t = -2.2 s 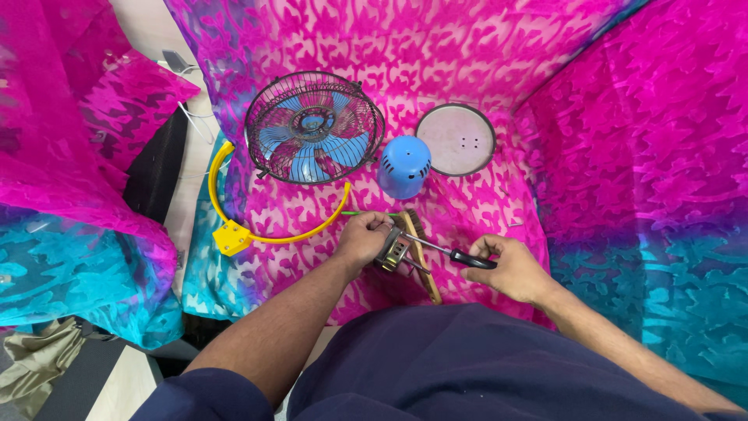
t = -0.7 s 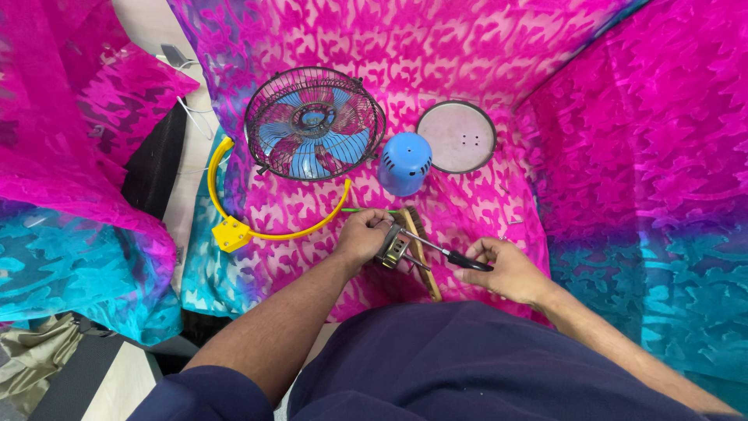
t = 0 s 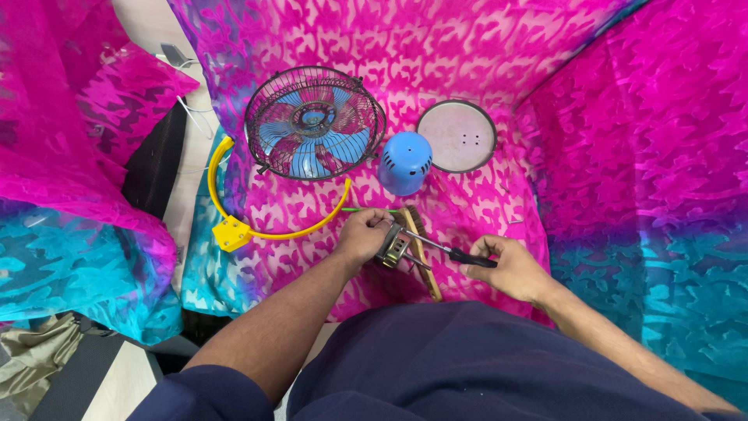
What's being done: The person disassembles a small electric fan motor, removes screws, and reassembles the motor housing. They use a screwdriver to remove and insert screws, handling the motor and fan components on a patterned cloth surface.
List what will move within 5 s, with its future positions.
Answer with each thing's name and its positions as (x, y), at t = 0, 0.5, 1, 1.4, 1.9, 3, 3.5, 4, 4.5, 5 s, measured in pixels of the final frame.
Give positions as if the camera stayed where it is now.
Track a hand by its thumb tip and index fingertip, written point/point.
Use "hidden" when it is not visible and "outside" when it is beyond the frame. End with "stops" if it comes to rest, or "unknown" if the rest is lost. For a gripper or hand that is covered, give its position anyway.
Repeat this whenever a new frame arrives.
left hand: (389, 222)/(394, 222) (389, 224)/(394, 225) (389, 224)/(394, 225) (390, 223)/(394, 223) (389, 223)/(394, 224) (390, 222)/(395, 224) (390, 223)/(395, 225) (388, 225)/(391, 218) (405, 238)/(394, 217) (407, 238)/(395, 220)

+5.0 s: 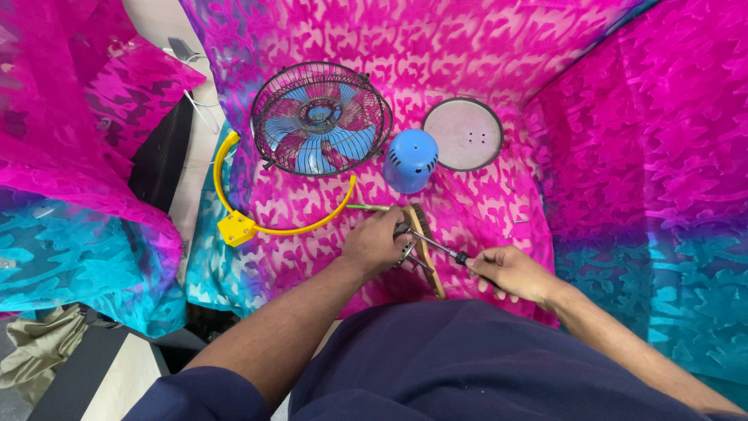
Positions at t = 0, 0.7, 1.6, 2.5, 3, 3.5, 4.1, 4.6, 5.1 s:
right hand: (470, 270)/(476, 277) (473, 263)/(481, 263) (474, 266)/(476, 267) (467, 277)/(475, 271) (463, 280)/(470, 274) (462, 272)/(465, 280) (457, 276)/(464, 285) (458, 270)/(460, 286) (455, 268)/(464, 291)

